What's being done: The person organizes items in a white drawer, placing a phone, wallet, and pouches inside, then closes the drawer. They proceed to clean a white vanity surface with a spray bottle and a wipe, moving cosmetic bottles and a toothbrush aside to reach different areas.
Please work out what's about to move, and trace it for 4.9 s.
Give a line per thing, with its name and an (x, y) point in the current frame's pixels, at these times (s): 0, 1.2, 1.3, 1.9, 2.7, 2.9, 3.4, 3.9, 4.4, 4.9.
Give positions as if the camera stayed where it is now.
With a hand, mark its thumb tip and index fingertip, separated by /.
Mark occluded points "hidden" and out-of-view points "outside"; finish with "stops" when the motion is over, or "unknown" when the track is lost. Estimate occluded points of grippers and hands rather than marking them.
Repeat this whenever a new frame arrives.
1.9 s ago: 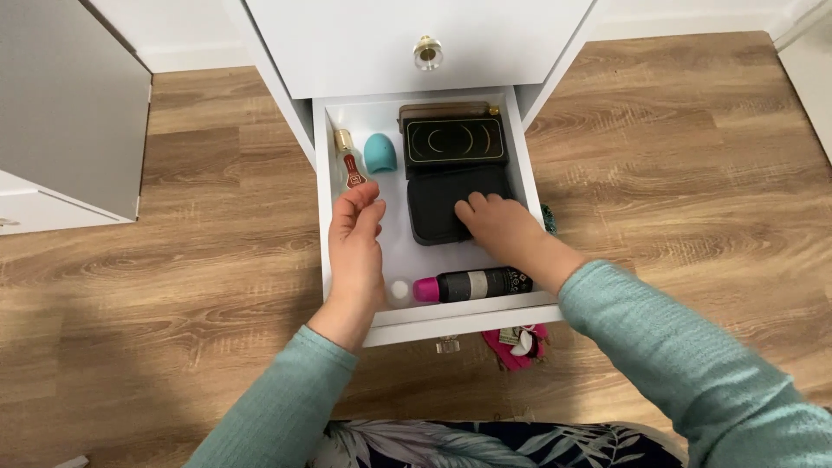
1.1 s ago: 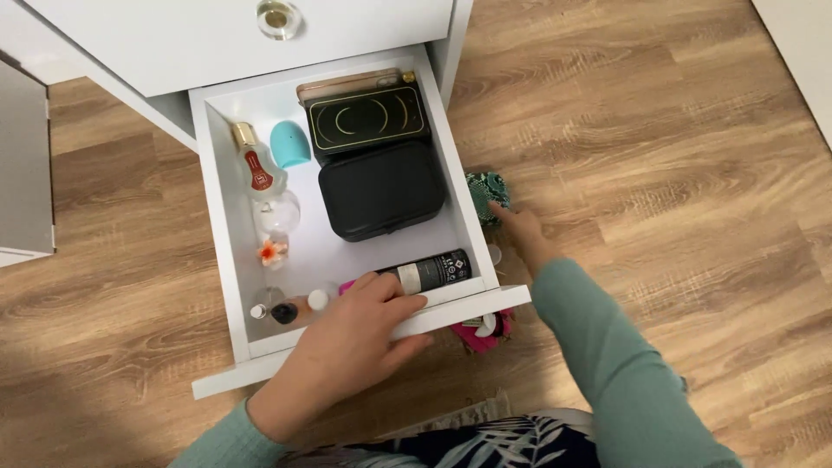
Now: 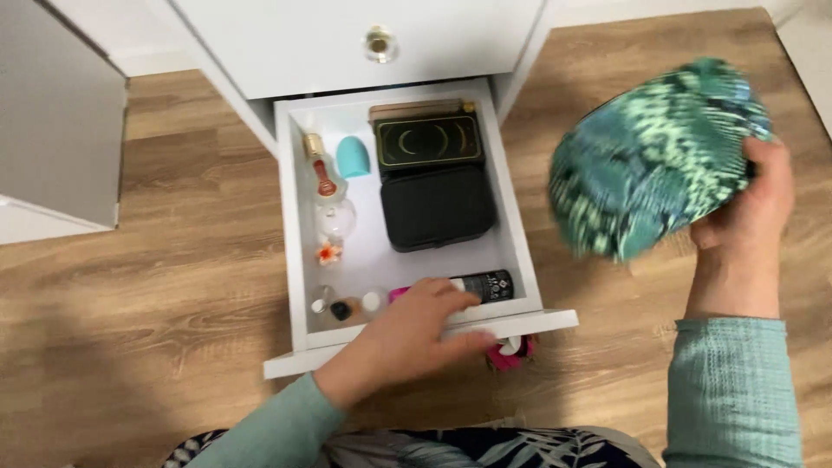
green snakeskin pouch: (657, 159) (332, 174) (333, 171) (325, 177) (332, 182) stops
pink knit glove: (511, 354) (511, 354) (511, 354) (511, 354) (511, 354) (511, 354) (511, 354) (481, 341) (569, 306) (454, 206)
folded dollar bill: (493, 340) (493, 340) (493, 340) (493, 340) (493, 340) (493, 340) (493, 340) (490, 339) (582, 306) (483, 205)
black hair tie: hidden hidden hidden hidden hidden hidden hidden hidden (565, 339) (487, 262)
clear round plastic case: (334, 217) (342, 220) (339, 225) hidden hidden hidden (334, 275) stops
small orange flower clip: (329, 251) hidden hidden (330, 293) (343, 295) stops
left hand: (493, 340)/(478, 303) (329, 231)/(334, 221) (323, 237)/(330, 234) (329, 286)/(322, 287) (345, 260)/(332, 214) (403, 299)/(391, 279) (430, 348)/(445, 314) (426, 349)/(438, 316) (439, 346)/(441, 321) (400, 242)/(413, 235)
right hand: (746, 137)/(732, 115) (322, 188)/(361, 134) (323, 184)/(360, 132) (354, 190)/(376, 146) (399, 178)/(384, 155) (536, 194)/(531, 178) (514, 322)/(520, 306) (483, 336)/(512, 325) (577, 306)/(586, 297) (475, 203)/(476, 183)

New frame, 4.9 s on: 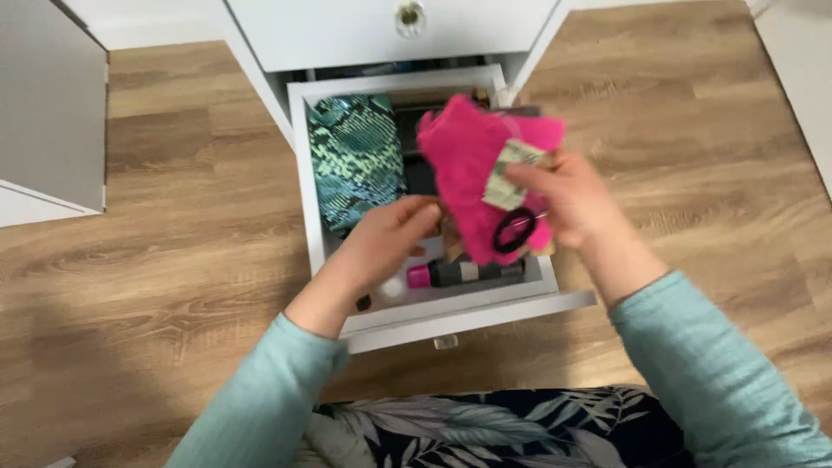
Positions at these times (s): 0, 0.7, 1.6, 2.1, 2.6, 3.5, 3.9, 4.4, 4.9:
pink knit glove: (484, 175) (416, 191) (500, 272) (517, 254) (477, 234) (457, 227) (458, 222) (438, 196) (469, 233)
brown floral paper bag: (452, 237) (381, 199) (443, 174) (470, 181) (465, 140) stops
folded dollar bill: (512, 174) (444, 180) (493, 256) (497, 235) (484, 207) hidden hidden (457, 239) hidden
black hair tie: (514, 230) (446, 241) (521, 305) (524, 289) (517, 258) (488, 267) (477, 270) (477, 270) hidden
white string: hidden (468, 200) hidden hidden (461, 223) (476, 214) (482, 212) (475, 204) (475, 204)
left hand: (436, 210)/(442, 205) (421, 192)/(408, 190) (431, 151)/(431, 130) (460, 156)/(467, 120) (434, 243)/(434, 239) (426, 235)/(436, 231) (417, 218)/(426, 214) (410, 212)/(429, 208) (455, 282)/(444, 269)
right hand: (503, 173)/(503, 154) (421, 201)/(454, 163) (494, 275)/(488, 252) (495, 263)/(491, 239) (486, 231)/(474, 207) (478, 243)/(465, 191) (491, 227)/(491, 201) (505, 250)/(494, 249) (468, 266)/(456, 265)

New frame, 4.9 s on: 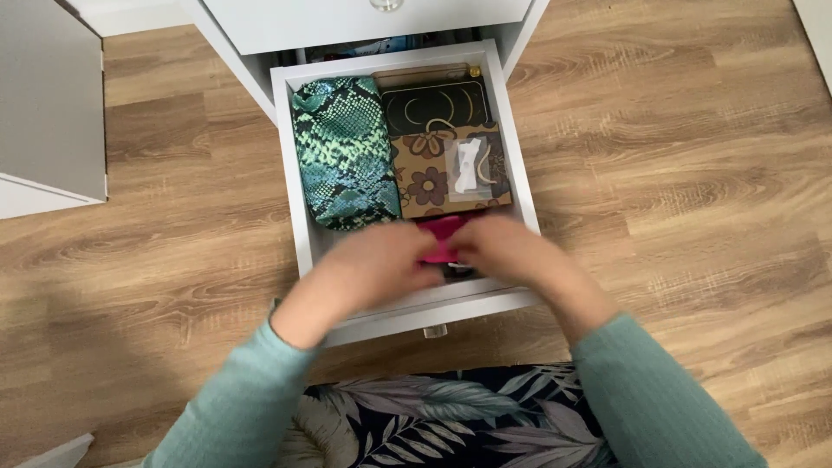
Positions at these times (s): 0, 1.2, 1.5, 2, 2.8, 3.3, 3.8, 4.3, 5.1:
white drawer with perfume and deodorant: (410, 192) (393, 147) (399, 145) (410, 155) (420, 156) (420, 156) (415, 155) (410, 131) (411, 136)
pink knit glove: (443, 238) (432, 137) stops
small clear lidded cup: hidden (511, 245) (584, 189) (558, 181) (390, 190) (378, 163) (365, 131) stops
left hand: (441, 280)/(432, 265) (395, 230)/(401, 209) (413, 242)/(401, 228) (428, 256)/(415, 241) (361, 195)/(361, 186) (368, 191)/(369, 188) (425, 274)/(423, 247) (405, 211)/(398, 189) (407, 197)/(395, 181)
right hand: (459, 260)/(448, 258) (511, 252)/(509, 236) (571, 195)/(581, 179) (552, 205)/(574, 135) (415, 192)/(390, 175) (392, 179)/(396, 193) (496, 154)/(488, 127) (533, 195)/(534, 188) (452, 240)/(452, 235)

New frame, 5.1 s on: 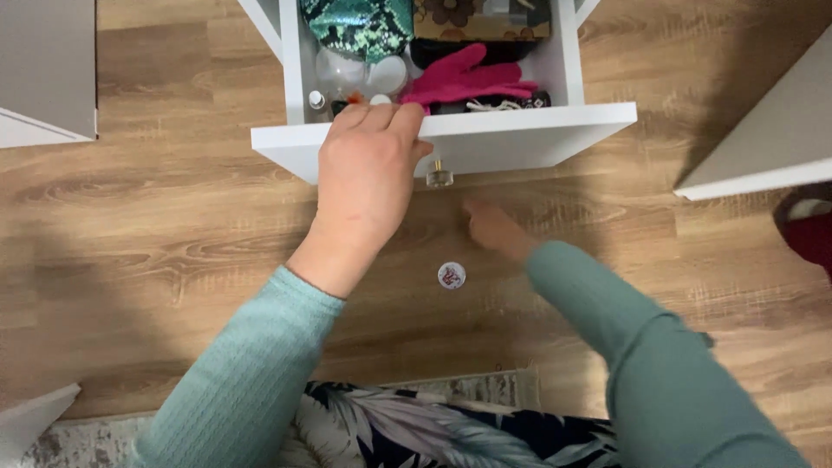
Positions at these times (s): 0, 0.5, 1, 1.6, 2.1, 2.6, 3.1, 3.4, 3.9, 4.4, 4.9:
white drawer with perfume and deodorant: (435, 78) (439, 69) (436, 62) (439, 58) (433, 60) (439, 59) (428, 26) (423, 34) hidden hidden hidden
round white pin badge: (451, 276) (445, 278) (506, 20) (502, 27) (534, 31) (490, 49) stops
left hand: (424, 147)/(412, 123) (429, 147)/(419, 119) (429, 149)/(417, 128) (432, 149)/(420, 130) (428, 149)/(417, 129) (428, 144)/(416, 131) (413, 89)/(411, 93) (409, 56)/(399, 78) unknown
right hand: (469, 219)/(469, 215) (457, 284)/(451, 273) (512, 66)/(513, 46) (548, 43)/(535, 41) (523, 36)/(517, 18) (486, 137)/(500, 119) outside outside (456, 199)/(456, 175) (472, 257)/(465, 239) (446, 97)/(456, 88)

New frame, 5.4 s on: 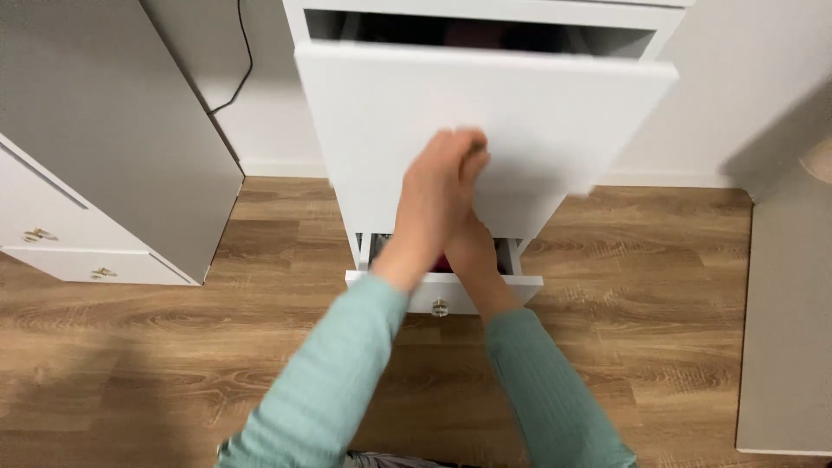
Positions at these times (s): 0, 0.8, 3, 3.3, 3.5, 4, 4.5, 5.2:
white drawer with perfume and deodorant: (442, 276) hidden (439, 264) (440, 255) (440, 255) (436, 249) stops
white drawer with hair accessories: (478, 117) (494, 214) (464, 145) (464, 145) (464, 145) hidden hidden hidden
white drawer with gift bag and razor: hidden hidden hidden (438, 287) (438, 287) (437, 286) (433, 300) (438, 338)
crumpled white wipe: hidden hidden hidden hidden (583, 355) (461, 375) (461, 377) (431, 441)
left hand: (480, 159)/(480, 153) (510, 366)/(514, 353) (416, 287)/(422, 283) (417, 259)/(422, 261) (417, 248)/(424, 247) (424, 302)/(437, 282) (428, 338)/(435, 332) (439, 446)/(429, 447)
right hand: (435, 215)/(442, 226) (755, 135)/(751, 142) unknown

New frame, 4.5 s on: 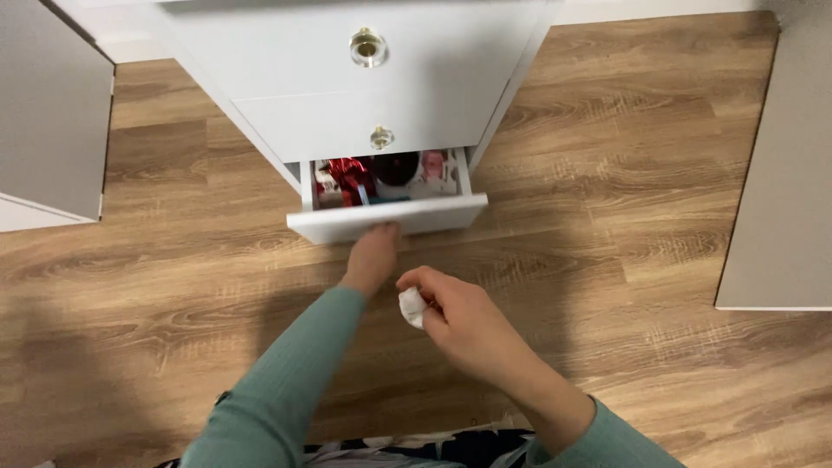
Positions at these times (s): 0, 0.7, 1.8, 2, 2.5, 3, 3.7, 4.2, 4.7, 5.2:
white drawer with gift bag and razor: (386, 198) (396, 245) stops
crumpled white wipe: (412, 307) (389, 378) (351, 390) (361, 344) (452, 256) hidden hidden hidden hidden hidden
pink flower clip on white card: (437, 169) (437, 169) (454, 278) (437, 255) (364, 285) (430, 271) (414, 301) (424, 299) (427, 297) (412, 302)
shiny red wrapper: (348, 178) (348, 178) (348, 178) (348, 178) (348, 178) (348, 178) (356, 277) (353, 272) (352, 266) (366, 276)
left hand: (386, 246)/(394, 236) (408, 366)/(395, 372) (434, 267)/(437, 274) (410, 243)/(411, 248) (358, 256)/(363, 250) (342, 293)/(329, 298) (366, 297)/(355, 306) (372, 308)/(364, 316) (365, 301)/(359, 306) (362, 295)/(352, 294)
right hand: (427, 312)/(402, 297) (402, 382)/(394, 379) (370, 377)/(372, 390) (382, 356)/(371, 352) (418, 265)/(438, 256) (457, 269)/(464, 259) (458, 267)/(465, 256) (457, 290)/(466, 288) (466, 285)/(471, 278) (439, 284)/(452, 280)

